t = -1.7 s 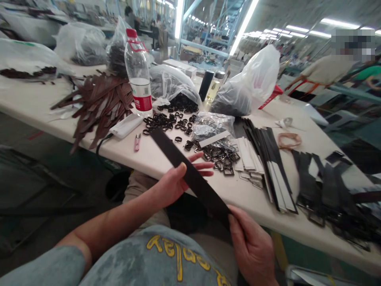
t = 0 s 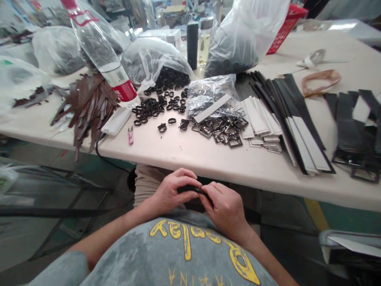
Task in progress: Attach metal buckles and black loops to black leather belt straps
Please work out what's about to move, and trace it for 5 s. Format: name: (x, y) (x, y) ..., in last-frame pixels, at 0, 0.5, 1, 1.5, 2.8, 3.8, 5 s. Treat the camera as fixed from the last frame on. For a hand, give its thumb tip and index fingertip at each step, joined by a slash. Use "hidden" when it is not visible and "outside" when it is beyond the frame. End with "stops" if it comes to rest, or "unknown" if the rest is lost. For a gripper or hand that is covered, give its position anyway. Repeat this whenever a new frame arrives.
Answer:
black leather belt strap: (196, 191) (227, 179) (227, 181) (230, 171) (213, 198) (205, 181) (249, 185)
small black loop: (163, 127) (163, 127) (160, 123) (181, 142) (195, 185) (212, 186) hidden
left hand: (198, 195)/(201, 188) (189, 189)/(189, 196) (162, 124)/(158, 125) (175, 139)/(177, 148) (207, 169)/(203, 184) (211, 185)/(225, 180) (208, 159)/(210, 153)
right hand: (201, 193)/(201, 197) (223, 181)/(224, 180) (223, 183)/(224, 181) (226, 171)/(227, 173) (207, 197)/(207, 198) (211, 195)/(206, 184) (248, 181)/(239, 184)

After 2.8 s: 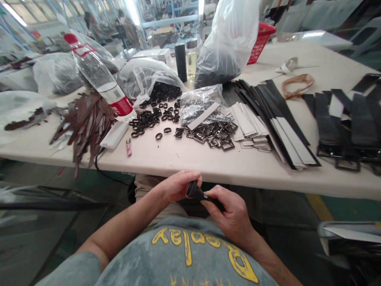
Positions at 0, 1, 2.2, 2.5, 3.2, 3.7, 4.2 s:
black leather belt strap: (210, 199) (201, 184) (242, 185) (232, 183) (224, 182) (217, 186) (220, 178)
small black loop: (192, 189) (208, 189) hidden hidden hidden hidden hidden
metal buckle: hidden hidden (205, 153) (193, 158) (204, 158) (209, 164) (225, 179)
left hand: (201, 172)/(199, 187) (205, 187)/(219, 181) (203, 163)/(205, 158) (189, 159)/(192, 158) (202, 157)/(198, 158) (207, 158)/(203, 161) (219, 180)/(212, 181)
right hand: (204, 199)/(205, 201) (208, 198)/(204, 188) (241, 180)/(234, 184) (231, 182)/(225, 186) (226, 183)/(219, 184) (221, 188)/(215, 192) (225, 182)/(219, 189)

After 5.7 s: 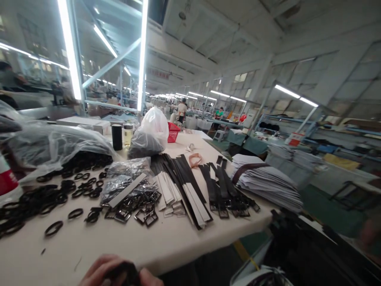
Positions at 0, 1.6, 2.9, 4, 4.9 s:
black leather belt strap: hidden (167, 223) (154, 206) (153, 208) (140, 204)
metal buckle: hidden hidden (150, 259) hidden (140, 236)
small black loop: (93, 215) (93, 215) (93, 215) (92, 207) (133, 227)

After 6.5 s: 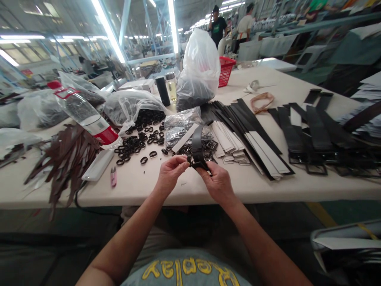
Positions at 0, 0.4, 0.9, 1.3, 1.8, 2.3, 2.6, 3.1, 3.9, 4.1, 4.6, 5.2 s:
black leather belt strap: (197, 145) (196, 147) (194, 151) (194, 150) (196, 151) (203, 149) (203, 148) (205, 147) (188, 153) (186, 153) (184, 150) (190, 156)
metal buckle: (202, 168) (203, 169) hidden hidden hidden (212, 178) (212, 177) (213, 181) (211, 184) (211, 184) stops
small black loop: (190, 160) (198, 161) (204, 169) (206, 171) (207, 174) (210, 174) (211, 172) (210, 167) (203, 170) (202, 171) (203, 173) (205, 171)
left hand: (190, 164)/(186, 167) (196, 166)/(193, 158) (200, 172)/(203, 168) (202, 171)/(205, 169) (203, 177)/(205, 172) (203, 179)/(208, 175) (201, 175)/(204, 173) (202, 169)/(197, 167) (199, 167)/(201, 164) (197, 171)/(201, 166) (195, 175)/(203, 167) (200, 174)/(205, 166)
right hand: (197, 167)/(198, 170) (198, 169)/(197, 171) (198, 173)/(196, 175) (200, 174)/(197, 177) (198, 177)/(194, 174) (203, 179)/(201, 175) (203, 178)/(200, 174) (206, 172)/(201, 175) (199, 176)/(195, 171) (198, 177)/(194, 169) (200, 176)/(198, 177) (205, 179)/(201, 179)

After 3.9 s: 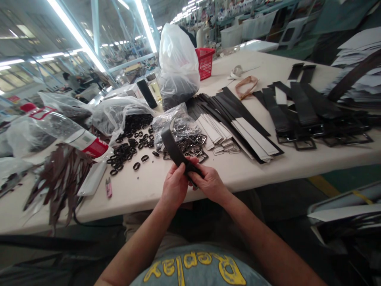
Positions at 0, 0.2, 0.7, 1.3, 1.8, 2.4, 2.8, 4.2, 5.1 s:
black leather belt strap: (174, 151) (173, 151) (170, 149) (176, 154) (177, 150) (176, 155) (216, 105) (264, 105) (264, 105)
black leather belt strap: hidden hidden hidden hidden hidden hidden hidden (224, 124) (204, 151)
metal buckle: (195, 178) (195, 179) (195, 181) (197, 182) hidden hidden hidden hidden (265, 127)
left hand: (184, 163)/(188, 159) (184, 168)/(189, 162) (183, 172)/(191, 162) (188, 170)/(193, 161) (187, 164)/(190, 161) (193, 170)/(197, 163) (183, 163)/(189, 157) (191, 159)/(195, 155) (221, 185)/(228, 179)
right hand: (188, 173)/(185, 168) (187, 173)/(184, 165) (189, 172)/(188, 173) (192, 174)/(191, 175) (190, 169)/(188, 162) (192, 175)/(192, 174) (228, 126)/(228, 127) (236, 133)/(235, 137) (200, 151)/(191, 138)

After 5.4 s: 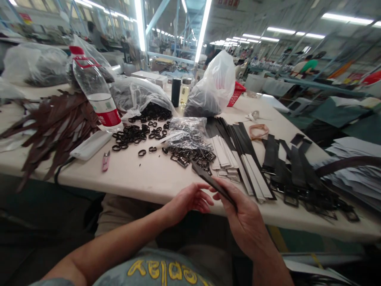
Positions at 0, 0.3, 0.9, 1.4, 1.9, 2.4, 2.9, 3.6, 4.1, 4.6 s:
black leather belt strap: (215, 185) (193, 203) (194, 212) (194, 210) (222, 199) (220, 193) (213, 199) (208, 226) (208, 212) (205, 217)
small black loop: hidden hidden hidden hidden hidden (193, 166) (204, 186) (197, 220) (207, 209) hidden
left hand: (198, 184)/(211, 193) (178, 188)/(179, 188) (186, 200)/(182, 198) (194, 215)/(198, 209) (201, 195)/(198, 200) (198, 170)/(195, 171) (206, 186)/(203, 179) (199, 213)/(195, 212) (205, 207)/(209, 203) (206, 220)/(219, 215)
right hand: (222, 196)/(212, 178) (218, 213)/(205, 194) (191, 220)/(195, 204) (199, 212)/(197, 217) (222, 199)/(221, 200) (220, 194)/(220, 196) (213, 199)/(211, 202) (209, 227)/(203, 227) (209, 214)/(206, 211) (203, 223)/(195, 210)

